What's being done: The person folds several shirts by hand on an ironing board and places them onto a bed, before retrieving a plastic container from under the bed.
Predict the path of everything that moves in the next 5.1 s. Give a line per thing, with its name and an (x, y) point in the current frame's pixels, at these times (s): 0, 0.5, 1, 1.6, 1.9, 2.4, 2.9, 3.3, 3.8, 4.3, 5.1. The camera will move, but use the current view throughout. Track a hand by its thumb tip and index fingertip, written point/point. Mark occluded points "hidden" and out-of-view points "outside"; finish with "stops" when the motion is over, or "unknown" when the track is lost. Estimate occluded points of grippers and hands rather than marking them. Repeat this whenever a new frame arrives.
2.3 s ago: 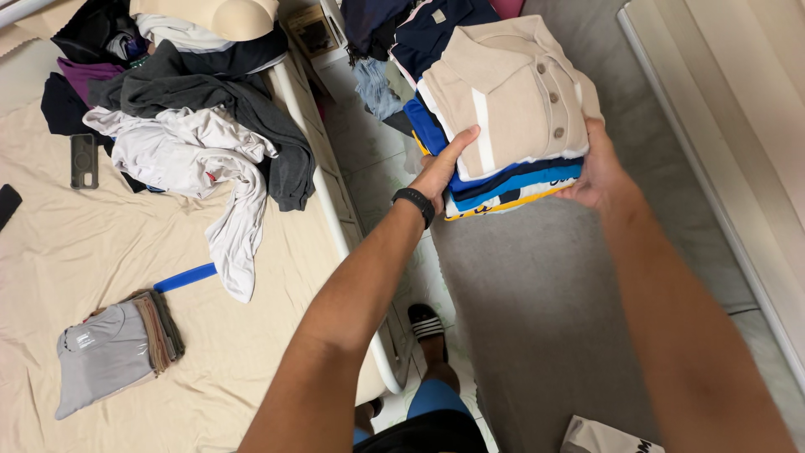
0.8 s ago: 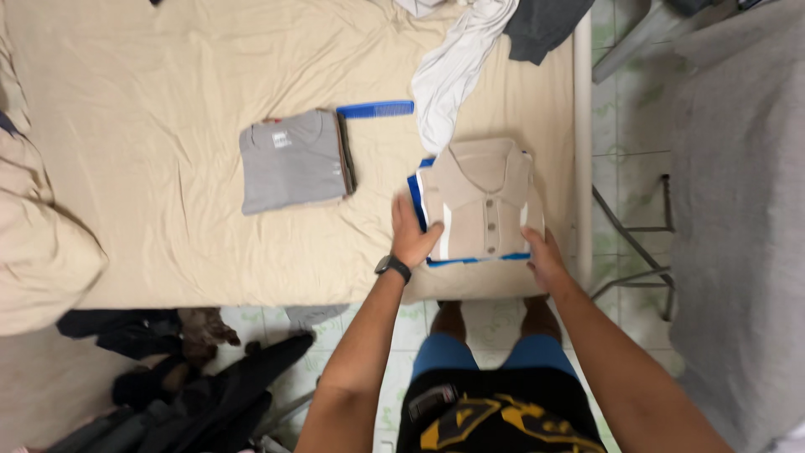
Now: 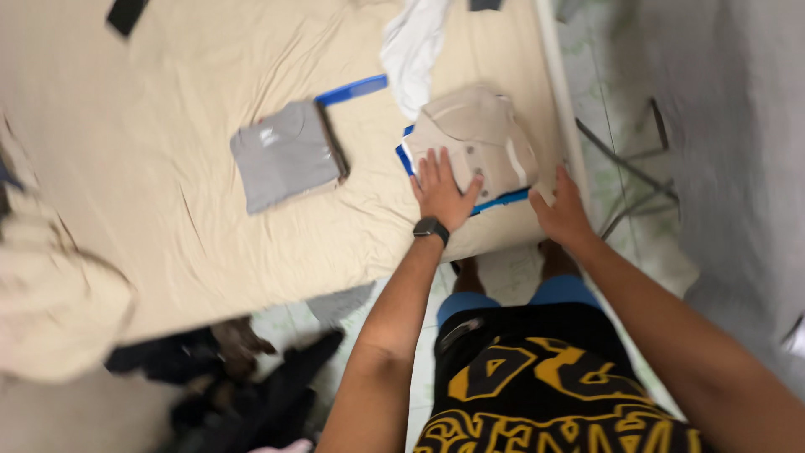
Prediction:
folded white shirt with black lettering: outside outside outside outside outside outside (719, 276) (463, 270) (259, 154) (296, 157) (317, 162)
left hand: (482, 180)/(442, 148) (623, 224)/(598, 192) outside/(762, 317) (797, 299)/(757, 285) outside (784, 329)/(752, 315) (660, 306)/(639, 284) (394, 304)/(392, 288) (204, 184)/(194, 171) (262, 197)/(255, 188) (398, 353)/(394, 349)
right hand: (535, 190)/(563, 164) (780, 322)/outside outside outside outside outside outside/(796, 268) (513, 258)/(504, 246) (289, 147)/(290, 138) (341, 169)/(348, 169) (441, 319)/(447, 313)

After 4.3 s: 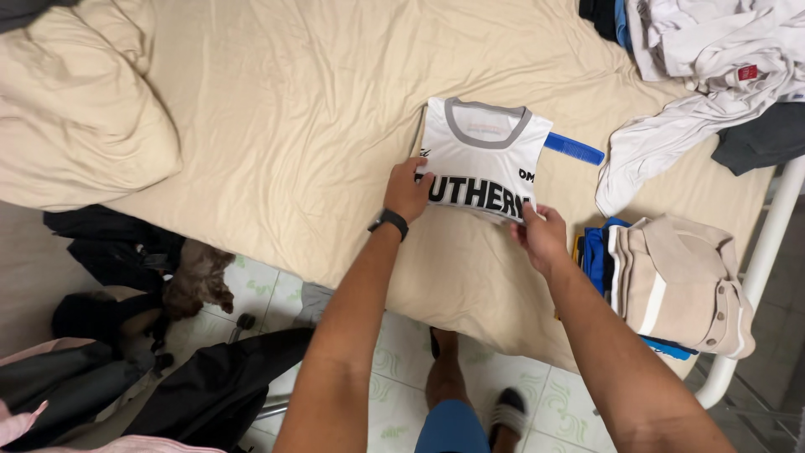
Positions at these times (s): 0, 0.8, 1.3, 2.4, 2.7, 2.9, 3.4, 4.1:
folded white shirt with black lettering: (481, 160) (506, 182) hidden hidden hidden hidden hidden hidden
long plastic storage container: hidden hidden hidden hidden (423, 296) (417, 318) (415, 334) (412, 339)
white plastic container lid: hidden hidden hidden hidden (428, 284) (423, 297) (417, 321) (413, 324)
left hand: (430, 176)/(425, 162) (418, 411)/(410, 402) (413, 368)/(405, 346) (420, 296)/(409, 278) (419, 308)/(407, 290) (393, 332)/(380, 317) (368, 329)/(356, 318) (370, 342)/(341, 356)
right hand: (525, 205)/(525, 208) (495, 407)/(498, 403) (439, 380)/(439, 373) (454, 265)/(458, 258) (449, 314)/(455, 314) (453, 339)/(457, 340) (474, 330)/(477, 323) (457, 336)/(463, 326)

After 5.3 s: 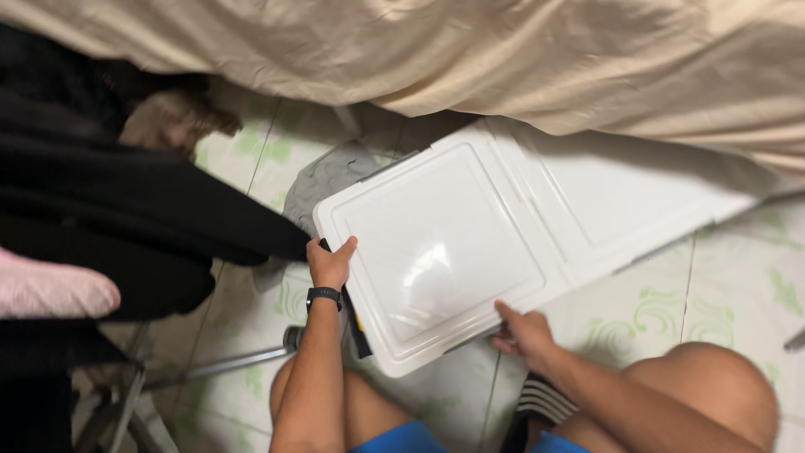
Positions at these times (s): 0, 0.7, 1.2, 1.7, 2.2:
long plastic storage container: (522, 239) (581, 291) (642, 318) (479, 168) hidden
white plastic container lid: (528, 226) (580, 280) (643, 310) (697, 334) (658, 260)
left hand: (353, 240)/(318, 239) (403, 251)/(373, 214) (462, 247)/(431, 203) (448, 250)/(446, 224) (364, 280)/(388, 262)
right hand: (496, 305)/(497, 318) (493, 341)/(489, 345) (537, 346)/(537, 361) (581, 378)/(635, 398) (597, 422)/(797, 364)

